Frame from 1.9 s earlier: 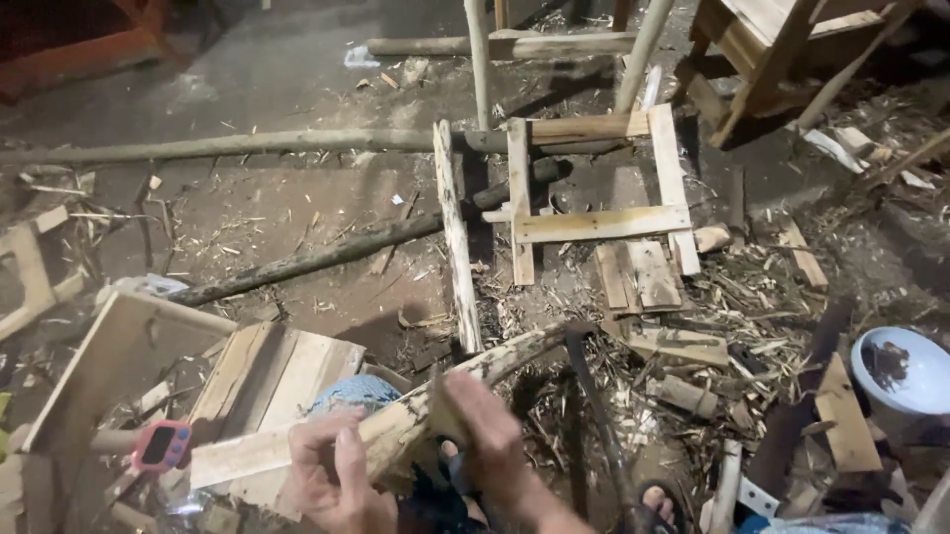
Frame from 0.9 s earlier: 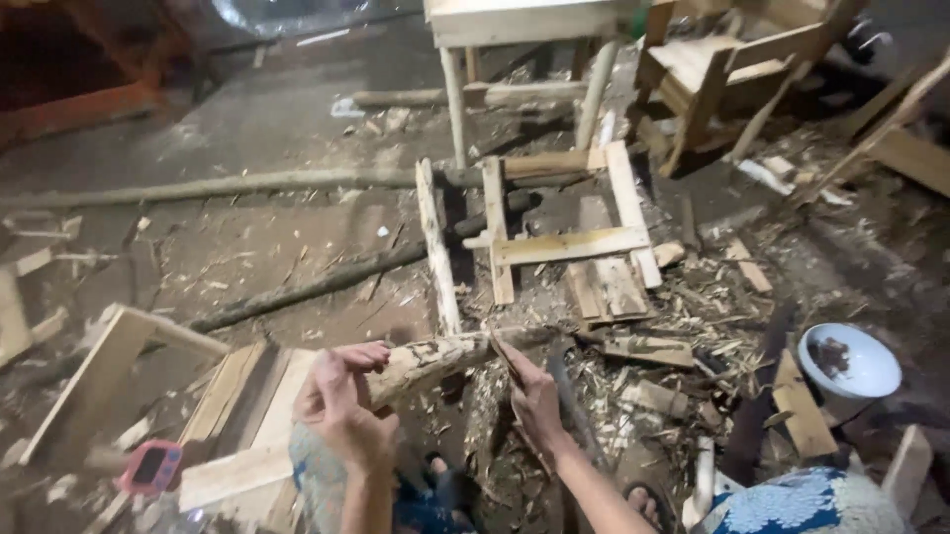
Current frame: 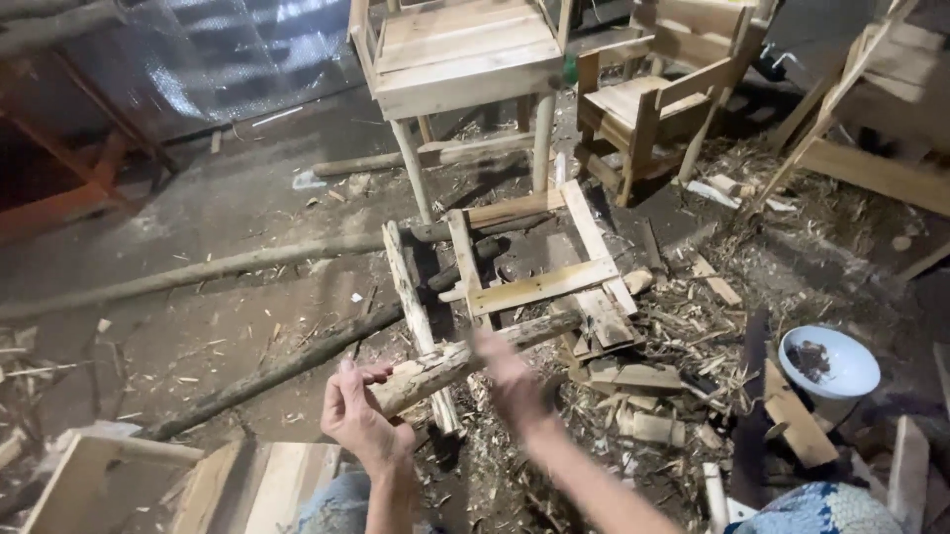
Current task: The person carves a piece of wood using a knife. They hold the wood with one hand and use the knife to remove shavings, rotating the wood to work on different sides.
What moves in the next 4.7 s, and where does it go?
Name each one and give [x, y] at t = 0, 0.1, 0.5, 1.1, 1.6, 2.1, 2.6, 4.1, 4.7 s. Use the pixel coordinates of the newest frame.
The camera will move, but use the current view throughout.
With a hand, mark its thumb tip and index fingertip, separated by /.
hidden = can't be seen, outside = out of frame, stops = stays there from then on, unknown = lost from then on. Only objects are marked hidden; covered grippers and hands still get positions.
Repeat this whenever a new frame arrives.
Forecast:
debarked wooden log: [472, 356] [473, 351] [479, 345] [469, 339] [468, 335] [466, 337] [465, 341] [455, 367] [476, 361]
small brown sandpaper piece: [482, 344] [414, 373] [414, 368] [511, 335] [520, 413] [523, 421] [547, 371] [479, 353] [445, 378]
left hand: [346, 367]/[360, 379] [343, 365]/[358, 376] [349, 361]/[363, 370] [353, 360]/[371, 376] [351, 356]/[373, 369] [363, 362]/[386, 376] [347, 359]/[372, 378] [382, 370]/[373, 394] [379, 371]/[391, 393]
right hand: [489, 348]/[469, 327] [452, 419]/[417, 359] [437, 381]/[424, 361] [518, 350]/[504, 331] [527, 433]/[509, 413] [533, 441]/[515, 412] [553, 380]/[550, 368] [517, 364]/[482, 340] [467, 385]/[449, 367]

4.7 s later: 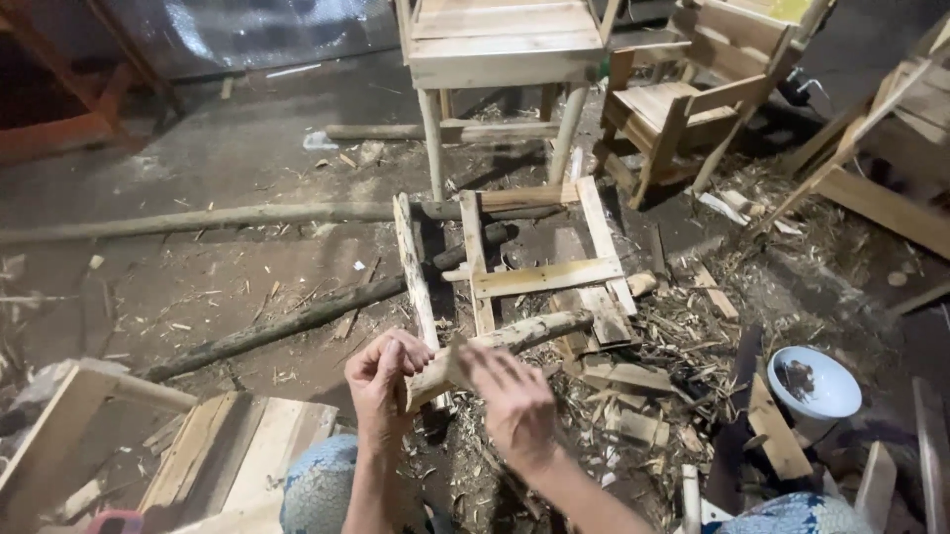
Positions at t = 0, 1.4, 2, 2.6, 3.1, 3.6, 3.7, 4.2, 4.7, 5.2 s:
debarked wooden log: [497, 347] [480, 337] [470, 336] [506, 336] [491, 348] [491, 354] [491, 356] [493, 366] [502, 368] [495, 357]
small brown sandpaper piece: [460, 360] [569, 302] [536, 317] [566, 312] [561, 312] [488, 352] [510, 333] [546, 343] [486, 369] [506, 350]
left hand: [400, 345]/[409, 368] [348, 349]/[362, 359] [341, 343]/[351, 358] [400, 344]/[396, 370] [369, 330]/[382, 353] [348, 335]/[368, 371] [350, 336]/[370, 369] [371, 339]/[391, 367] [379, 341]/[397, 369] [357, 365]/[383, 367]
right hand: [481, 370]/[464, 350] [563, 306]/[554, 331] [551, 336]/[538, 301] [559, 309]/[556, 346] [573, 330]/[557, 304] [506, 385]/[483, 351] [520, 356]/[511, 331] [555, 354]/[546, 331] [496, 374]/[475, 355] [505, 351]/[492, 326]

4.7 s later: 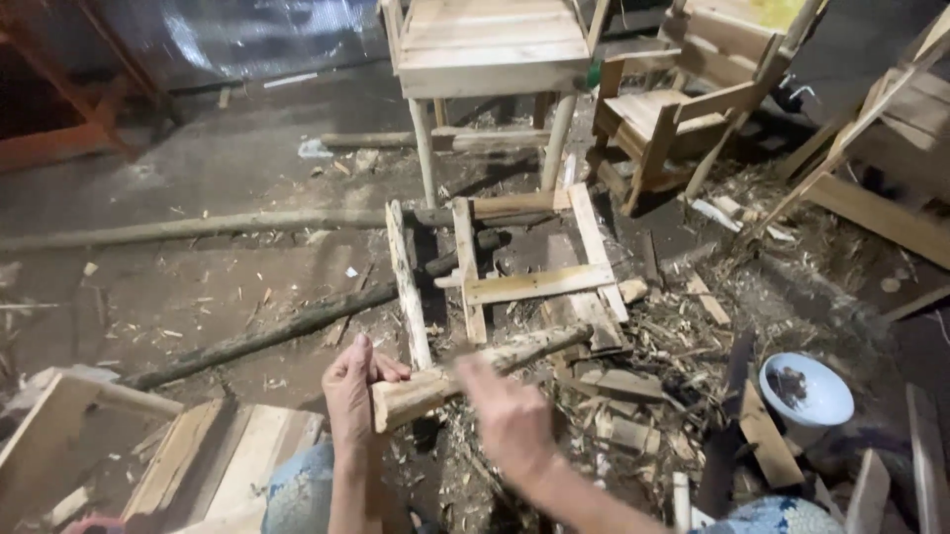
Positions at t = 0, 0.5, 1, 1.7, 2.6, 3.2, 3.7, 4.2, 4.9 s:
debarked wooden log: [484, 366] [474, 356] [464, 349] [478, 349] [495, 348] [487, 353] stops
small brown sandpaper piece: [468, 368] [491, 348] [516, 329] [510, 315] [432, 360] [541, 334] [514, 356] [447, 357] [518, 335]
left hand: [359, 341]/[378, 369] [333, 366]/[361, 368] [325, 332]/[372, 361] [324, 333]/[379, 359] [366, 367]/[396, 363] [378, 353]/[399, 367] [379, 340]/[383, 358] [371, 342]/[389, 364] [359, 334]/[379, 365]
right hand: [478, 373]/[457, 353] [490, 349]/[476, 324] [513, 342]/[507, 322] [512, 329]/[505, 312] [454, 382]/[446, 363] [517, 364]/[498, 344] [503, 382]/[509, 332] [457, 387]/[442, 354] [540, 366]/[519, 335]

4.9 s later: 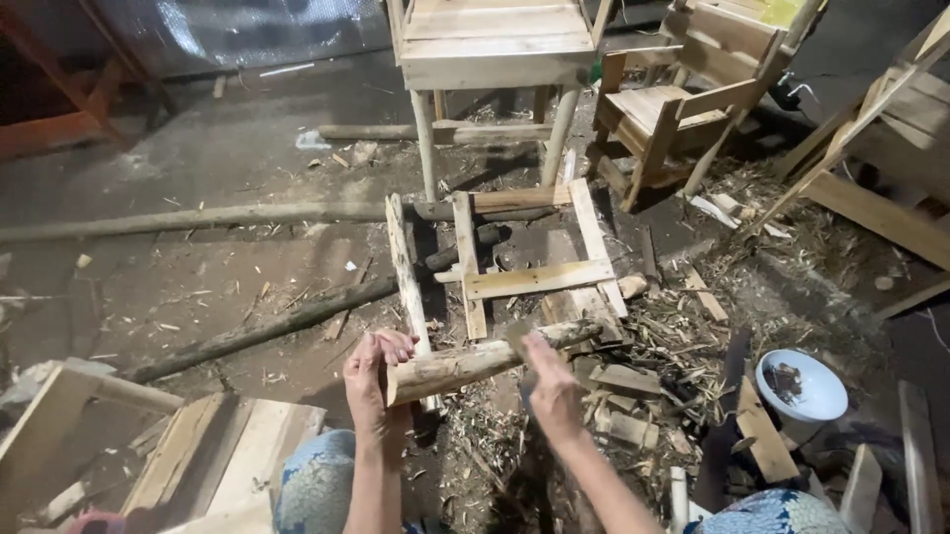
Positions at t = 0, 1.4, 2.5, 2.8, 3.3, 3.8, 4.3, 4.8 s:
small brown sandpaper piece: [522, 338] [564, 329] [553, 329] [566, 315] [544, 327] [458, 349] [445, 353] [456, 345]
left hand: [370, 334]/[389, 365] [356, 332]/[387, 357] [343, 332]/[377, 350] [348, 331]/[378, 351] [305, 366]/[348, 370] [354, 342]/[384, 359] [364, 346]/[391, 360] [345, 353]/[387, 369]
right hand: [544, 369]/[524, 338] [570, 341]/[553, 322] [572, 362]/[553, 328] [581, 345]/[563, 317] [563, 353]/[549, 320] [474, 377]/[463, 350] stops

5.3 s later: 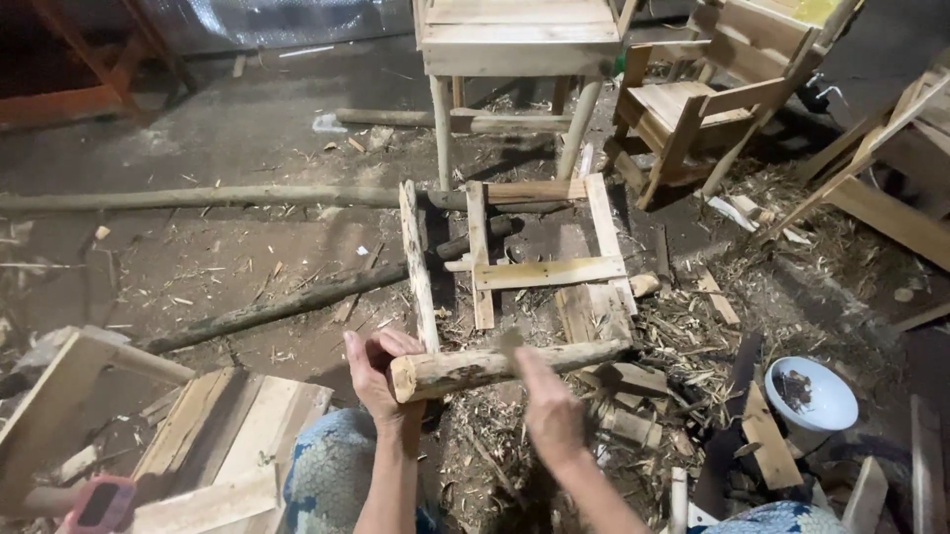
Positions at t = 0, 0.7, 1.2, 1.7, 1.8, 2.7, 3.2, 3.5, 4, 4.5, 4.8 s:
debarked wooden log: [508, 365] [507, 363] [506, 363] [499, 357] [503, 357] [498, 351] [492, 348] [488, 348] [502, 355] [510, 365] [511, 371]
small brown sandpaper piece: [509, 344] [515, 345] [544, 344] [582, 335] [562, 338] [603, 332] [586, 323] [573, 322] [570, 332] [585, 348] [481, 352]
left hand: [347, 335]/[394, 361] [327, 375]/[375, 357] [356, 352]/[381, 360] [346, 357]/[366, 358] [348, 359]/[365, 360] [343, 353]/[364, 357] [334, 346]/[358, 350] [348, 342]/[357, 344] [337, 355]/[368, 355] [356, 356]/[393, 362] [357, 356]/[394, 361]
right hand: [532, 372]/[523, 349] [543, 382]/[525, 341] [561, 372]/[538, 342] [605, 358]/[587, 329] [565, 347]/[559, 339] [620, 358]/[612, 330] [602, 343]/[593, 319] [577, 329]/[569, 326] [573, 340]/[559, 357] [594, 362]/[588, 349] [500, 382]/[488, 349]

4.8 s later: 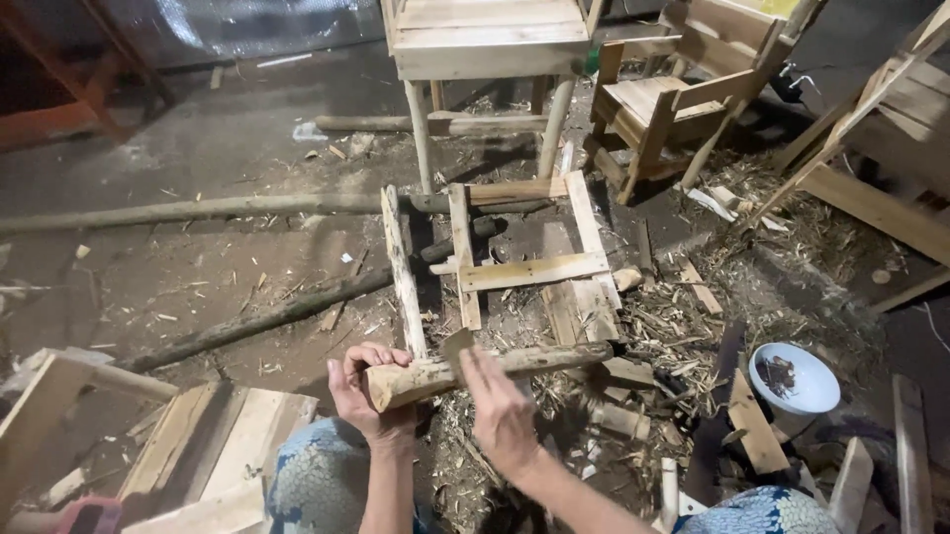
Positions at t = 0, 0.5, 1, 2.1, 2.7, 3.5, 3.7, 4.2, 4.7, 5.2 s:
debarked wooden log: [487, 369] [492, 376] [482, 375] [477, 367] [479, 368] [491, 372] [495, 371] [500, 378] [500, 379] [496, 395]
small brown sandpaper piece: [459, 352] [410, 368] [533, 353] [547, 344] [555, 346] [570, 350] [493, 354] [465, 353] [545, 355] [448, 377]
left hand: [332, 362]/[369, 365] [340, 369]/[380, 373] [319, 388]/[358, 366] [340, 366]/[339, 370] [338, 366]/[338, 376] [327, 364]/[361, 366] [346, 354]/[367, 364] [356, 355]/[371, 370] [352, 349]/[372, 360] [325, 356]/[373, 361]
right hand: [479, 381]/[465, 349] [423, 407]/[409, 369] [539, 369]/[527, 350] [549, 350]/[530, 340] [565, 367]/[552, 344] [580, 380]/[566, 348] [489, 369]/[477, 354] [468, 369]/[445, 347] [566, 386]/[556, 351] [464, 395]/[457, 375]

